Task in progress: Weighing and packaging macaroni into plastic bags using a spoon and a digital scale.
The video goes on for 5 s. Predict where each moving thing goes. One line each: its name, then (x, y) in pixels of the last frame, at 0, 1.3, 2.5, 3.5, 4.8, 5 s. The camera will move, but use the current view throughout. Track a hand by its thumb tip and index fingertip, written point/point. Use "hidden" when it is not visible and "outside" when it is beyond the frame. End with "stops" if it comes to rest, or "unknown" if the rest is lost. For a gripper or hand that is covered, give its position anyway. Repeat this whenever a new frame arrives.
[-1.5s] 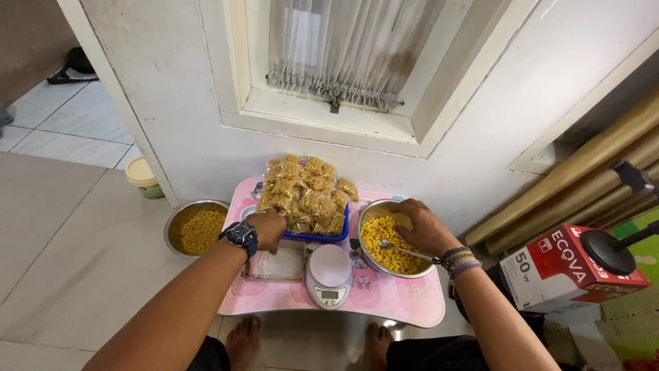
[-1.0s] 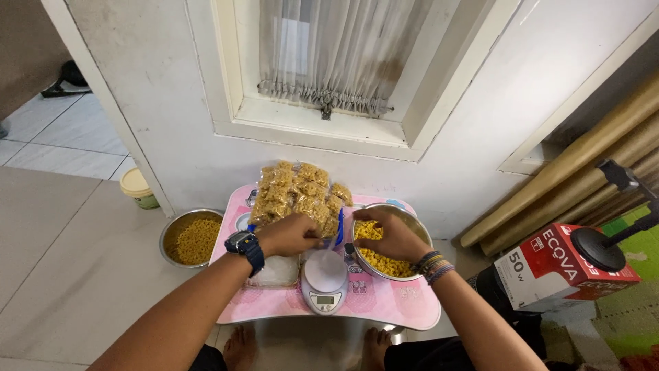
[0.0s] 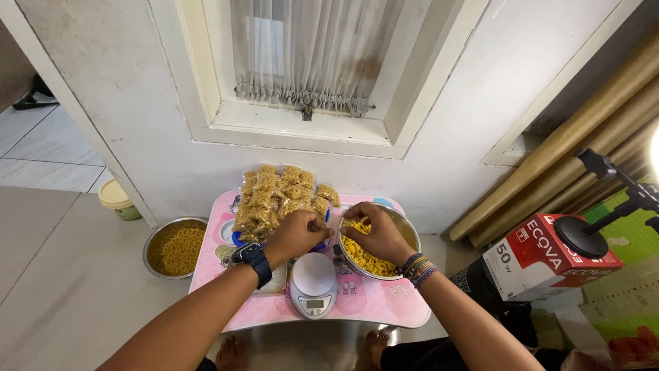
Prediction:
left hand: (328, 232)/(323, 235) (341, 247)/(325, 246) (326, 230)/(330, 224) (324, 226)/(328, 219) (341, 243)/(340, 211) (343, 246)/(339, 218)
right hand: (343, 233)/(347, 218) (337, 235)/(335, 236) (335, 238)/(334, 223) (331, 243)/(327, 240) (344, 232)/(336, 230) (345, 237)/(342, 243)

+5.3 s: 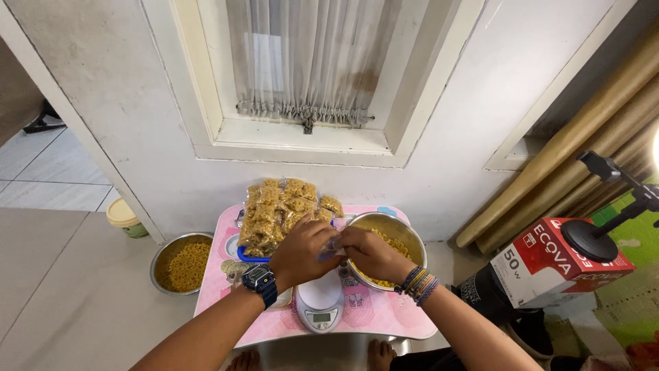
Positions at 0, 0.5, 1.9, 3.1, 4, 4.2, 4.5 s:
metal spoon: hidden (395, 261) (390, 257) (376, 241) (406, 249) (396, 258) (383, 263)
right hand: (352, 248)/(342, 256) (390, 239)/(389, 241) (393, 254)/(401, 255) (394, 239)/(404, 243) (422, 239)/(423, 238) (408, 252)/(406, 252) (394, 254)/(401, 255)

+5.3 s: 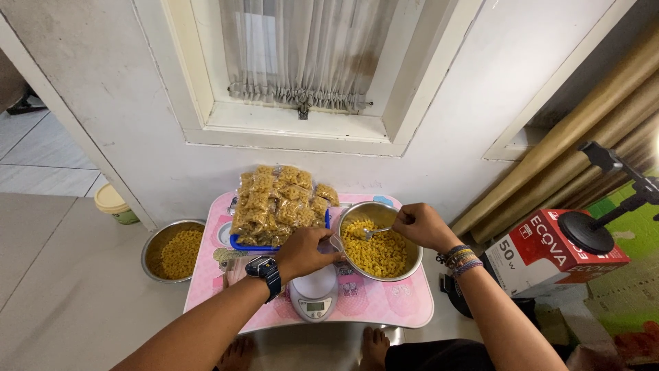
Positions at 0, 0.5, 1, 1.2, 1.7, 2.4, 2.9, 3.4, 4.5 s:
metal spoon: (378, 231) (353, 233) (395, 236) (384, 248) (376, 249) (370, 234) (355, 230) (393, 242) (383, 237)
right hand: (394, 223)/(405, 230) (372, 227)/(373, 227) (413, 232)/(414, 232) (394, 243)/(399, 244) (388, 240)/(399, 244) (389, 225)/(400, 230) (378, 225)/(379, 223) (408, 241)/(409, 237) (400, 230)/(406, 235)

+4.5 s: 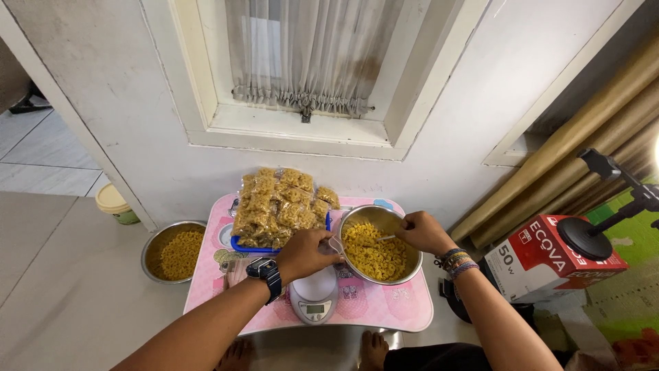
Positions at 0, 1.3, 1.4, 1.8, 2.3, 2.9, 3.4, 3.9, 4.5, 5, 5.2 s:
metal spoon: (383, 239) (389, 229) (394, 237) (374, 252) (378, 247) (379, 235) (356, 239) (370, 214) (383, 244) (374, 248) (377, 245)
left hand: (342, 262)/(333, 240) (340, 260)/(332, 241) (340, 262)/(332, 242) (342, 263)/(333, 243) (343, 263)/(334, 242) (344, 263)/(333, 241) (339, 259)/(334, 247) (341, 240)/(335, 227) (336, 231)/(329, 223) stops
right hand: (400, 232)/(406, 238) (411, 227)/(411, 229) (414, 234)/(414, 234) (380, 247)/(388, 248) (392, 243)/(405, 246) (397, 230)/(407, 234) (374, 234)/(382, 236) (396, 217)/(397, 217) (401, 243)/(403, 243) (393, 241)/(396, 246) (396, 240)/(402, 245)

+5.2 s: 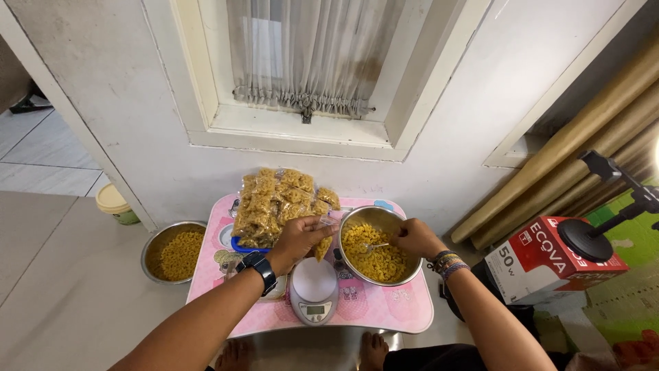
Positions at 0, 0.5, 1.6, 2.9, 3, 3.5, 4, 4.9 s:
small clear plastic bag: (323, 241) (322, 241) (324, 243) (327, 251) (327, 252) (337, 243) (337, 245) (316, 278)
metal spoon: (378, 245) (384, 235) (359, 221) hidden hidden hidden hidden (392, 261)
left hand: (334, 227)/(329, 223) (337, 240)/(330, 227) (338, 247)/(331, 235) (338, 226)/(343, 243) (339, 227)/(344, 244) (344, 262)/(348, 256) (336, 265)/(336, 256) (297, 224)/(294, 244)
right hand: (396, 241)/(402, 245) (398, 232)/(409, 238) (382, 222)/(382, 219) (349, 245)/(350, 231) (344, 247)/(345, 235) (348, 239)/(347, 233) (351, 240)/(347, 234) (324, 263)/(325, 261)

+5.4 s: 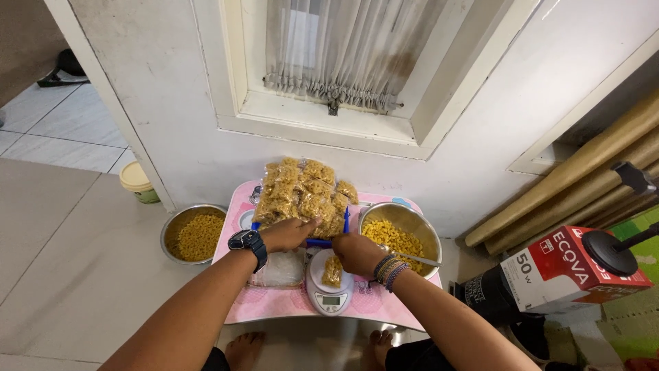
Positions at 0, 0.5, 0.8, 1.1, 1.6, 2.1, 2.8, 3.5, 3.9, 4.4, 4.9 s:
left hand: (313, 219)/(304, 238) (317, 224)/(303, 246) (320, 227)/(302, 252) (321, 227)/(302, 253) (319, 227)/(303, 251) (319, 227)/(302, 252) (312, 236)/(305, 247) (308, 242)/(305, 252) (309, 244)/(303, 252) (317, 250)/(316, 243) (316, 249)/(308, 251)
right hand: (341, 254)/(341, 258) (345, 252)/(338, 252) (357, 237)/(348, 233) (383, 222)/(374, 225) (404, 225)/(401, 231) (403, 227)/(400, 230) (351, 244)/(348, 242) (342, 248)/(337, 245) (338, 251)/(335, 245) (341, 236)/(334, 234) (344, 249)/(336, 241)

